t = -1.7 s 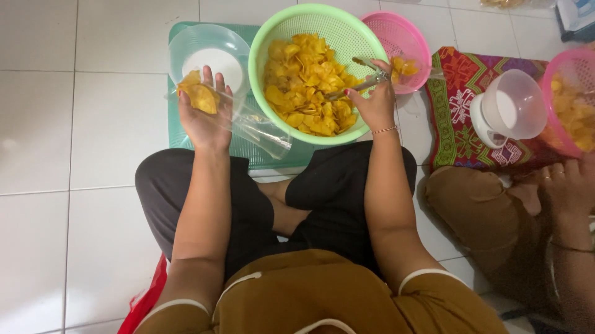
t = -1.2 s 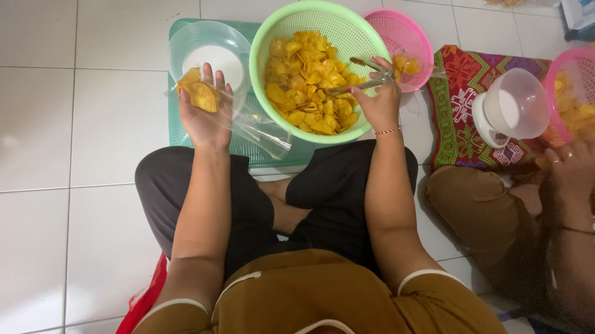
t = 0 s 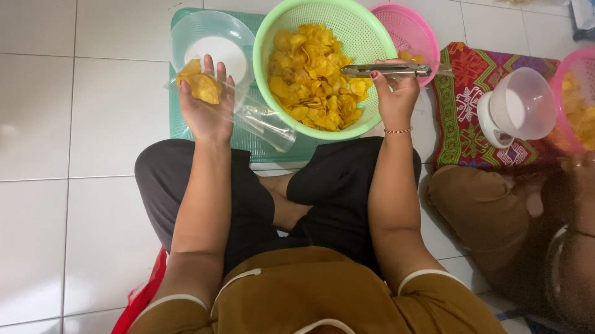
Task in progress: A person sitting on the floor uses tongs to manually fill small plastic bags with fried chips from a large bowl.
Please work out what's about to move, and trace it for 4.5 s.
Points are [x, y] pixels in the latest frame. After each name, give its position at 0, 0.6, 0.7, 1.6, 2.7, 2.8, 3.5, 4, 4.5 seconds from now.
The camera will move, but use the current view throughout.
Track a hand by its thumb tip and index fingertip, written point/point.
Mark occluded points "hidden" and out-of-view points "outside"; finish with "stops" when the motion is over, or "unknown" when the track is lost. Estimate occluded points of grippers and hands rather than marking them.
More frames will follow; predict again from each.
metal tongs: [386, 71] [373, 73] [372, 74] [364, 79] [373, 74] [375, 74] [365, 81] [364, 77] [379, 73]
right hand: [373, 74]/[385, 62] [361, 79]/[369, 68] [360, 79]/[369, 70] [354, 84]/[373, 69] [366, 76]/[376, 67] [368, 75]/[378, 67] [359, 84]/[370, 71] [356, 83]/[366, 71] [369, 76]/[382, 66]

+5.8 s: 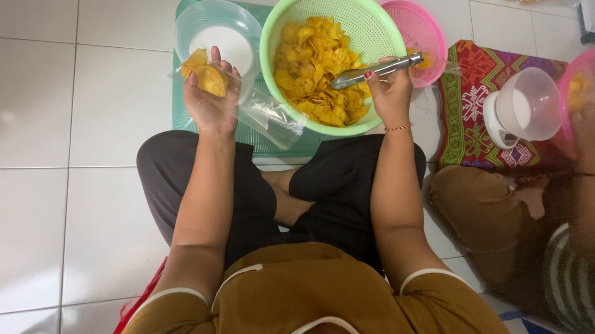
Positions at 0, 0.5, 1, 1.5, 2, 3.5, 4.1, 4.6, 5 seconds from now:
metal tongs: [377, 71] [366, 76] [368, 74] [388, 67] [392, 67] [364, 77] [388, 65] [373, 68] [391, 64]
right hand: [367, 74]/[381, 62] [354, 83]/[364, 65] [356, 80]/[363, 68] [377, 69]/[390, 59] [381, 68]/[397, 58] [353, 88]/[362, 68] [375, 68]/[391, 54] [359, 72]/[372, 57] [377, 62]/[390, 51]

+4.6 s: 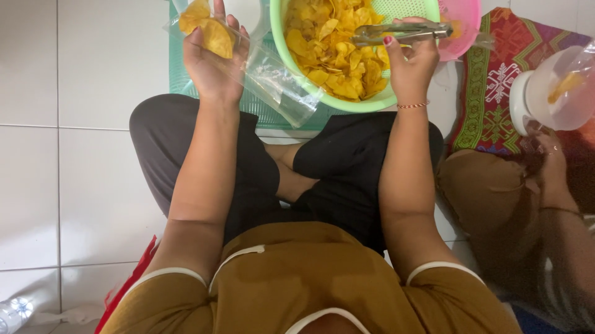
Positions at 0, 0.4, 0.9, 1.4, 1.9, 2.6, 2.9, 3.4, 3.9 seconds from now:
metal tongs: [403, 33] [425, 30] [430, 62] [310, 102] [310, 100] [443, 35] [409, 33] [399, 29] [402, 40]
clear plastic bag with chips: [245, 63] [245, 59] [244, 51] [256, 59] [261, 63] [254, 59] [256, 61] [261, 60] [254, 56]
yellow fried chip: hidden hidden [328, 70] [249, 54] [257, 56] [241, 50] [246, 51] [250, 52] [249, 45]
left hand: [197, 32]/[213, 5] [196, 32]/[201, 10] [191, 29]/[201, 7] [209, 31]/[224, 8] [227, 36]/[233, 13] [200, 34]/[209, 11] [207, 33]/[216, 10] [214, 34]/[224, 9] [211, 23]/outside
right hand: [386, 37]/[404, 20] [409, 26]/[427, 14] [413, 72]/[439, 45] [292, 107]/[308, 98] [293, 98]/[310, 92] [428, 33]/[454, 23] [397, 35]/[420, 19] [389, 31]/[402, 26] [385, 48]/[414, 22]

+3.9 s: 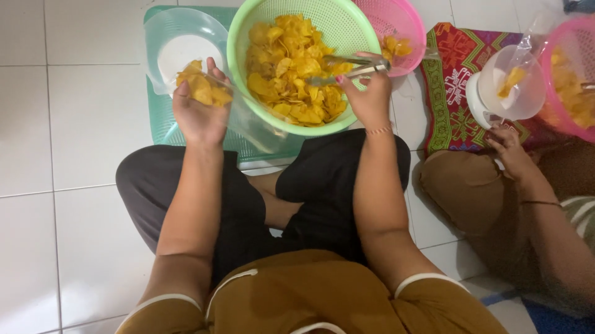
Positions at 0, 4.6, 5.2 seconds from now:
metal tongs: [351, 71] [374, 47] [389, 40]
right hand: [339, 80]/[357, 56] [367, 57]/[386, 28] [377, 22]/[384, 5]

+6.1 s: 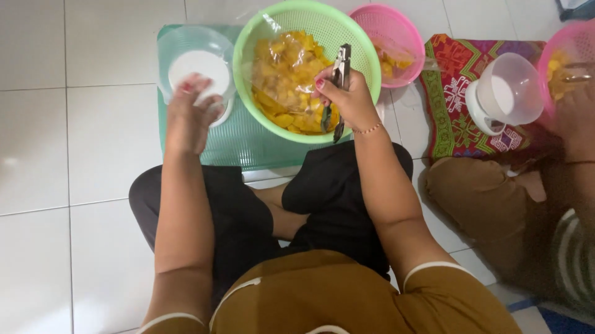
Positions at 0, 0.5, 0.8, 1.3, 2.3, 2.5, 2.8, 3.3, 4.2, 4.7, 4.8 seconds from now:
metal tongs: [338, 91] [297, 135] [292, 136] [297, 131] [290, 138] [289, 144] [289, 143] [289, 142] [297, 136] stops
empty clear plastic bag: [284, 65] [205, 101] [206, 96] [223, 101] [213, 99] [203, 97] [219, 93] [244, 82] [248, 77] [229, 79] [216, 82]
left hand: [192, 84]/[197, 75] [256, 123]/[255, 110] [253, 116]/[251, 125] [260, 127]/[252, 106] [266, 140]/[263, 133] [250, 126]/[251, 137] [249, 123]/[256, 127] [261, 128]/[259, 132] [273, 137]/[271, 123] [279, 145]/[276, 126] [276, 141]/[265, 119]
right hand: [317, 83]/[316, 80] [275, 138]/[273, 132] [273, 142]/[273, 137] [277, 128]/[275, 126] [271, 137]/[274, 140] [267, 144]/[266, 141] [267, 140]/[265, 139] [267, 141]/[267, 134] [281, 128]/[281, 123] [288, 123]/[288, 125] [284, 126]/[288, 129]

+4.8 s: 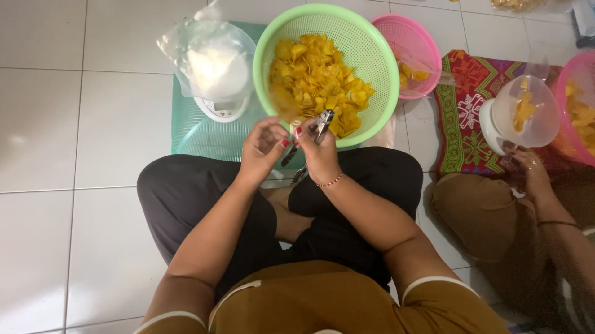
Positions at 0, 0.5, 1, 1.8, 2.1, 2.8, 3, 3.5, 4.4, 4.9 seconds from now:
metal tongs: [311, 141] [306, 143] [299, 151] [297, 154] [298, 157] [297, 168] [295, 181] [296, 192] [284, 175] [293, 183]
empty clear plastic bag: [232, 79] [239, 82] [228, 99] [230, 106] [227, 112] [234, 141] [235, 142] [232, 115] [221, 139] [207, 132]
left hand: [288, 142]/[279, 119] [284, 139]/[275, 121] [266, 129]/[265, 119] [271, 134]/[272, 124] [254, 130]/[257, 105] [263, 153]/[262, 103] [265, 159]/[265, 104] [256, 166]/[261, 108] [249, 151]/[238, 116] [252, 153]/[240, 111]
right hand: [297, 128]/[300, 131] [288, 133]/[291, 131] [284, 143]/[283, 141] [281, 145]/[281, 142] [282, 145]/[284, 144] [274, 146]/[275, 146] [270, 151]/[270, 155] [272, 152]/[276, 163] [273, 152]/[274, 163] [292, 165]/[267, 146]

